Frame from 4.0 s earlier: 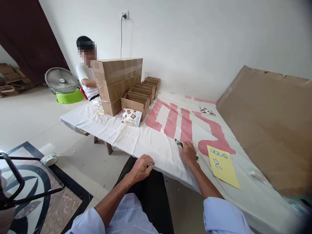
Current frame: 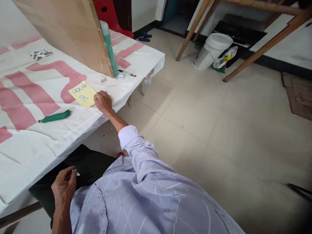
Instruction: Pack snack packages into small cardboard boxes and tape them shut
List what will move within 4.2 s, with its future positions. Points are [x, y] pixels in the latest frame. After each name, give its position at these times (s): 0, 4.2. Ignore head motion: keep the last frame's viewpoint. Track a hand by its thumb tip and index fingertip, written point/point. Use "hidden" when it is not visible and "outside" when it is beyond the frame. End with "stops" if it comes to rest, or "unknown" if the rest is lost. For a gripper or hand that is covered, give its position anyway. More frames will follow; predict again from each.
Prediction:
left hand: [75, 171]/[74, 168] [79, 179]/[80, 175]
right hand: [89, 92]/[96, 103] [90, 99]/[89, 95]

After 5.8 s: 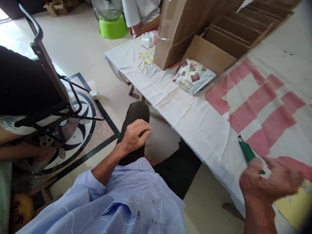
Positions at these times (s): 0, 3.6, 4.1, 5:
small blue-bordered sticker: hidden [115, 98] [142, 92] [241, 197]
left hand: [148, 130]/[151, 131] [117, 98]/[115, 100] [142, 95]/[140, 95] [244, 206]/[226, 191]

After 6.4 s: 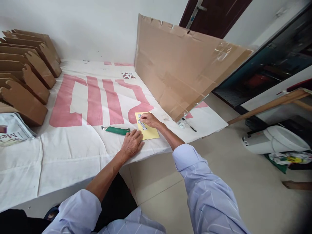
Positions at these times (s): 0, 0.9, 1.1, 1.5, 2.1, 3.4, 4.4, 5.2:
small blue-bordered sticker: [140, 120] [138, 119] [138, 120] [139, 119] [137, 126] stops
left hand: [142, 142]/[142, 139] [143, 142]/[142, 139] [143, 142]/[142, 139] [143, 142]/[142, 139] [142, 143]/[142, 142] [141, 152]/[140, 152] [141, 151]/[140, 151] [142, 149]/[140, 148]
right hand: [141, 120]/[143, 122] [140, 118]/[140, 120] [139, 119]/[139, 119] [140, 119]/[138, 120] [147, 121]/[143, 121] [143, 133]/[142, 135] [143, 132]/[142, 134] [140, 129]/[139, 130]

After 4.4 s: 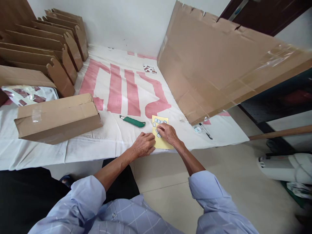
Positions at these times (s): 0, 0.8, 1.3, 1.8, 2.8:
small taped cardboard box: [59, 119] [59, 119] [59, 119] [59, 119] [73, 122]
left hand: [154, 147]/[152, 147] [155, 145]/[152, 144] [147, 148]/[149, 149] [57, 151]/[60, 145] [63, 142]/[46, 103]

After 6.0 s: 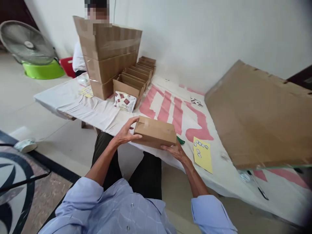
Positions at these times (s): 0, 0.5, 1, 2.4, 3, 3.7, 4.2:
green utility knife: [180, 140] [180, 140] [180, 140] [197, 136] [173, 129] [167, 126] [165, 125]
right hand: [161, 144]/[166, 130] [166, 144]/[173, 127] [173, 152]/[174, 141] [200, 139]/[196, 144] [178, 132]/[177, 134] [171, 128]/[171, 131] [169, 126]/[170, 129]

